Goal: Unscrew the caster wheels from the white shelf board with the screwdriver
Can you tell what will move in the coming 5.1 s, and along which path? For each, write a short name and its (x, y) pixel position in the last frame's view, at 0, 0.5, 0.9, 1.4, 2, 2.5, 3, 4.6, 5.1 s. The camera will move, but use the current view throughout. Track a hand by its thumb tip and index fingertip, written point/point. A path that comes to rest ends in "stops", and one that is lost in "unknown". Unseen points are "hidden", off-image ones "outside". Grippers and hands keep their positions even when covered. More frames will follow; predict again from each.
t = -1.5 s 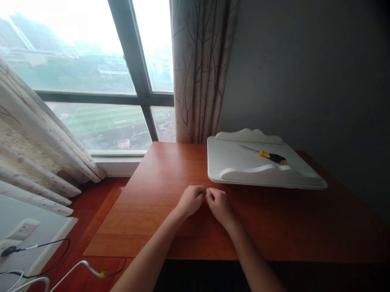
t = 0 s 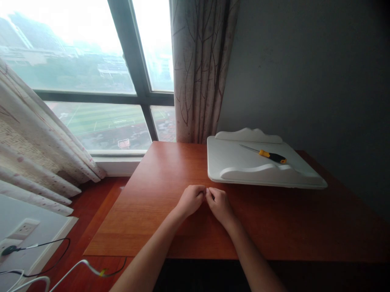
left hand: (202, 194)/(202, 201) (202, 194)/(202, 201) (202, 195)/(201, 201) (202, 195)/(201, 200) (202, 195)/(201, 200) (202, 195)/(201, 201) (202, 194)/(201, 201) (212, 156)/(211, 152) (206, 162)/(207, 155)
right hand: (208, 190)/(209, 201) (208, 190)/(209, 201) (208, 190)/(210, 201) (208, 190)/(209, 201) (208, 190)/(210, 201) (208, 191)/(210, 201) (208, 190)/(209, 201) (314, 164)/(312, 168) (311, 173)/(307, 173)

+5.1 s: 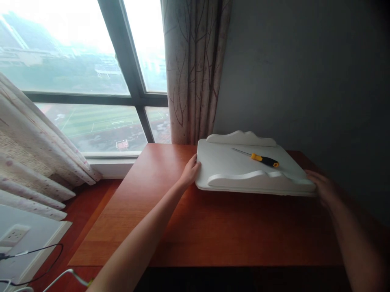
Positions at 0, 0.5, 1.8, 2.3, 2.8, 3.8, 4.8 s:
white shelf board with caster wheels: (249, 165) (226, 179) (207, 189) stops
yellow and black screwdriver: (260, 158) (260, 158) (260, 158) (260, 158) (260, 158) (260, 158) (221, 194)
left hand: (200, 163)/(202, 156) (173, 174)/(173, 165) (144, 188)/(145, 177) (145, 189)/(147, 180) (143, 191)/(143, 178) stops
right hand: (306, 173)/(302, 173) (289, 190)/(288, 184) (280, 200)/(278, 192) (280, 201)/(277, 192) (279, 200)/(277, 191) (277, 193)/(274, 184) (222, 193)/(219, 187)

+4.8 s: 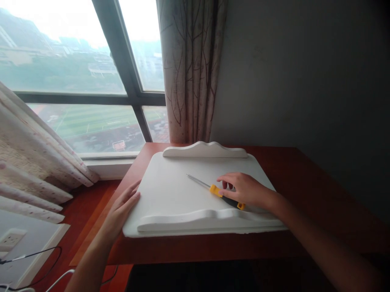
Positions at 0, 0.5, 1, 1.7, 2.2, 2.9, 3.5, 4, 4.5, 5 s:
white shelf board with caster wheels: (205, 189) (205, 189) (205, 189) (205, 189) (205, 189) (206, 189) (210, 175) stops
yellow and black screwdriver: (220, 193) (236, 181) (285, 190) (281, 193) (280, 192) hidden hidden (289, 215) stops
left hand: (141, 192)/(141, 180) (142, 191)/(141, 180) (143, 191)/(144, 181) (142, 191)/(141, 181) (142, 192)/(141, 181) (145, 182)/(150, 182) (147, 173)/(149, 173) unknown
right hand: (221, 192)/(218, 186) (233, 186)/(231, 181) (283, 188)/(285, 190) (278, 193)/(279, 197) (277, 192)/(278, 193) (271, 180)/(268, 181) (269, 171)/(267, 170) unknown

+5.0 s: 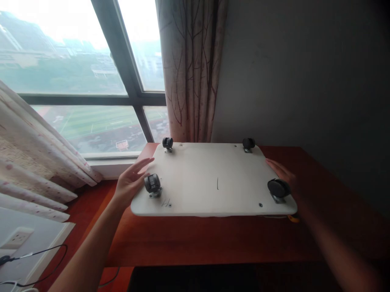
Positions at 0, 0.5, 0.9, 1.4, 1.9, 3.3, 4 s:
yellow and black screwdriver: (292, 217) (292, 217) (300, 212) (314, 203) (340, 186) (298, 182) (293, 181)
left hand: (151, 174)/(150, 159) (144, 172)/(143, 162) (126, 209)/(124, 204) (197, 238)/(205, 225) (207, 230)/(214, 209) stops
right hand: (273, 174)/(265, 161) (283, 185)/(279, 172) (285, 209)/(285, 197) unknown

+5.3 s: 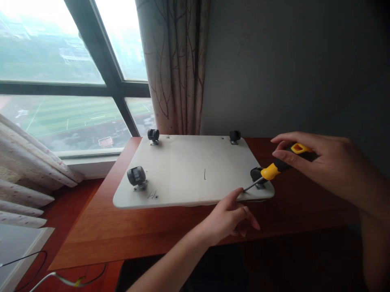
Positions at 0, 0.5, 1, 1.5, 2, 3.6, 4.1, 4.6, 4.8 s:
yellow and black screwdriver: (277, 167) (276, 167) (279, 168) (281, 168) (282, 169) hidden hidden hidden (288, 171)
left hand: (252, 210)/(243, 189) (249, 211)/(243, 190) (245, 210)/(243, 190) (247, 207)/(244, 190) (247, 208)/(244, 190) (247, 191)/(248, 197) (250, 207)/(243, 207) (201, 226)/(200, 230) (203, 224)/(201, 227)
right hand: (276, 151)/(272, 143) (276, 157)/(274, 139) (283, 155)/(277, 144) (293, 159)/(279, 142) (291, 159)/(283, 141) unknown

